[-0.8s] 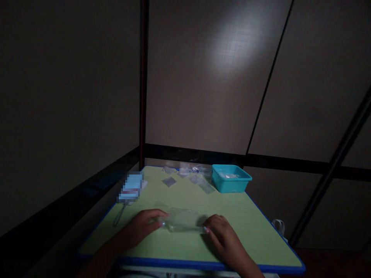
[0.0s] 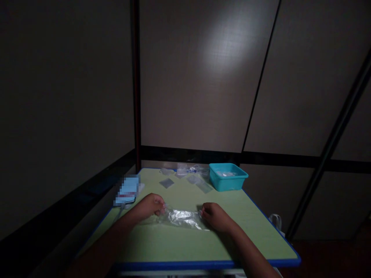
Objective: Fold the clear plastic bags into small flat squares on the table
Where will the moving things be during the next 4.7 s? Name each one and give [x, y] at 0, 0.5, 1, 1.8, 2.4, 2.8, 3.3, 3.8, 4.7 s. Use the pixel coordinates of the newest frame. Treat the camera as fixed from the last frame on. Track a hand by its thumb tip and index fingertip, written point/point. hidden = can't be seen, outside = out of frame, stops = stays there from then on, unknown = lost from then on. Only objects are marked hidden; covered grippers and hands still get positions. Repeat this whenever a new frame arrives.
left hand: [167, 204]/[165, 210] [178, 207]/[177, 207] [189, 210]/[190, 211] [175, 211]/[171, 210] [174, 207]/[169, 210] [172, 207]/[169, 209] [187, 224]/[190, 206] [188, 229]/[187, 209] [190, 231]/[193, 214]
right hand: [202, 212]/[203, 217] [202, 210]/[202, 215] [203, 209]/[204, 215] [203, 213]/[204, 216] [203, 212]/[204, 215] [202, 211]/[204, 213] [202, 211]/[204, 212] [208, 205]/[209, 210] [222, 220]/[211, 204]

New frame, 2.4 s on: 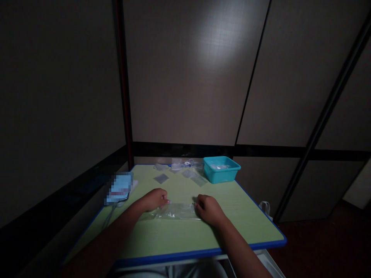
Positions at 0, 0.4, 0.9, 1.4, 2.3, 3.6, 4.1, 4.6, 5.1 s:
left hand: [169, 202]/[164, 204] [167, 202]/[164, 203] [182, 217]/[185, 200] [183, 222]/[182, 202] [184, 224]/[188, 207] [186, 229]/[191, 216] [185, 228]/[189, 218] [195, 221]/[195, 207] [163, 216]/[165, 202]
right hand: [198, 204]/[199, 207] [197, 204]/[198, 205] [196, 204]/[198, 204] [202, 198]/[203, 202] [216, 210]/[205, 197] [203, 211]/[200, 196] [187, 216]/[196, 203] [192, 221]/[196, 204] [189, 220]/[197, 204]

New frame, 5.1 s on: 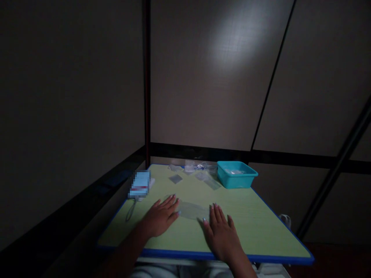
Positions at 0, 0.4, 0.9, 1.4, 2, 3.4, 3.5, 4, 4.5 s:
left hand: [179, 215]/[180, 201] [226, 229]/[222, 208] [180, 206]/[177, 195] [197, 214]/[194, 200] [181, 208]/[184, 196] [209, 219]/[205, 204] [217, 220]/[211, 205] [180, 207]/[178, 195] [171, 207]/[168, 195]
right hand: [204, 222]/[211, 208] [208, 234]/[207, 213] [206, 223]/[210, 207] [206, 223]/[210, 207] [206, 220]/[210, 205] [212, 212]/[213, 198] stops

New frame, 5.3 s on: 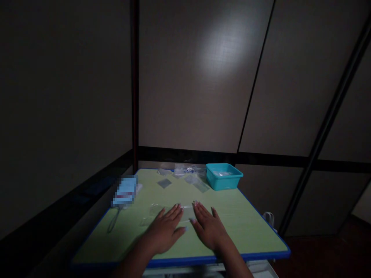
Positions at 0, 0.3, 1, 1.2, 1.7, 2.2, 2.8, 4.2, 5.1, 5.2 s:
left hand: [184, 229]/[186, 210] [164, 229]/[167, 209] [175, 201]/[172, 206] [175, 197]/[171, 202] [179, 223]/[174, 213] [177, 225]/[174, 210] [170, 195]/[167, 199] [166, 198]/[161, 201] [166, 204]/[161, 206] [166, 203]/[161, 206]

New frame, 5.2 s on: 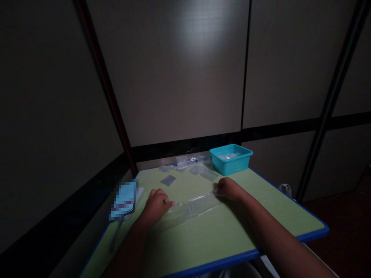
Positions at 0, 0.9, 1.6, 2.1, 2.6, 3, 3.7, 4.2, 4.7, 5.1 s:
large clear plastic bag: [188, 209] [188, 206] [189, 201] [189, 203] [190, 202] [190, 202] [190, 202] [190, 203] [191, 203] [189, 205]
left hand: [173, 202]/[168, 207] [171, 196]/[167, 202] [169, 191]/[165, 198] [182, 201]/[184, 190] [188, 208]/[189, 194] stops
right hand: [218, 193]/[218, 192] [219, 190]/[218, 190] [218, 187]/[218, 186] [219, 188]/[219, 187] [220, 189]/[219, 189] [220, 188]/[219, 188] [220, 183]/[221, 184] [199, 198]/[194, 183] [211, 194]/[206, 183] [211, 191]/[208, 182]

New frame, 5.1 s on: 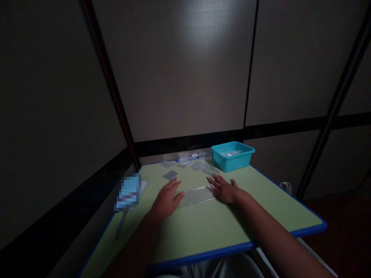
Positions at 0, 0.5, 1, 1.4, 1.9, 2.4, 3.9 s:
left hand: [183, 192]/[182, 182] [173, 190]/[169, 192] [174, 192]/[174, 185] [171, 193]/[174, 183] [170, 198]/[176, 195] [170, 199]/[177, 196] [184, 204]/[187, 189]
right hand: [212, 185]/[209, 177] [208, 187]/[205, 176] [208, 187]/[205, 179] [208, 186]/[204, 181] [206, 189]/[203, 184] [192, 202]/[185, 187] [190, 206]/[181, 194]

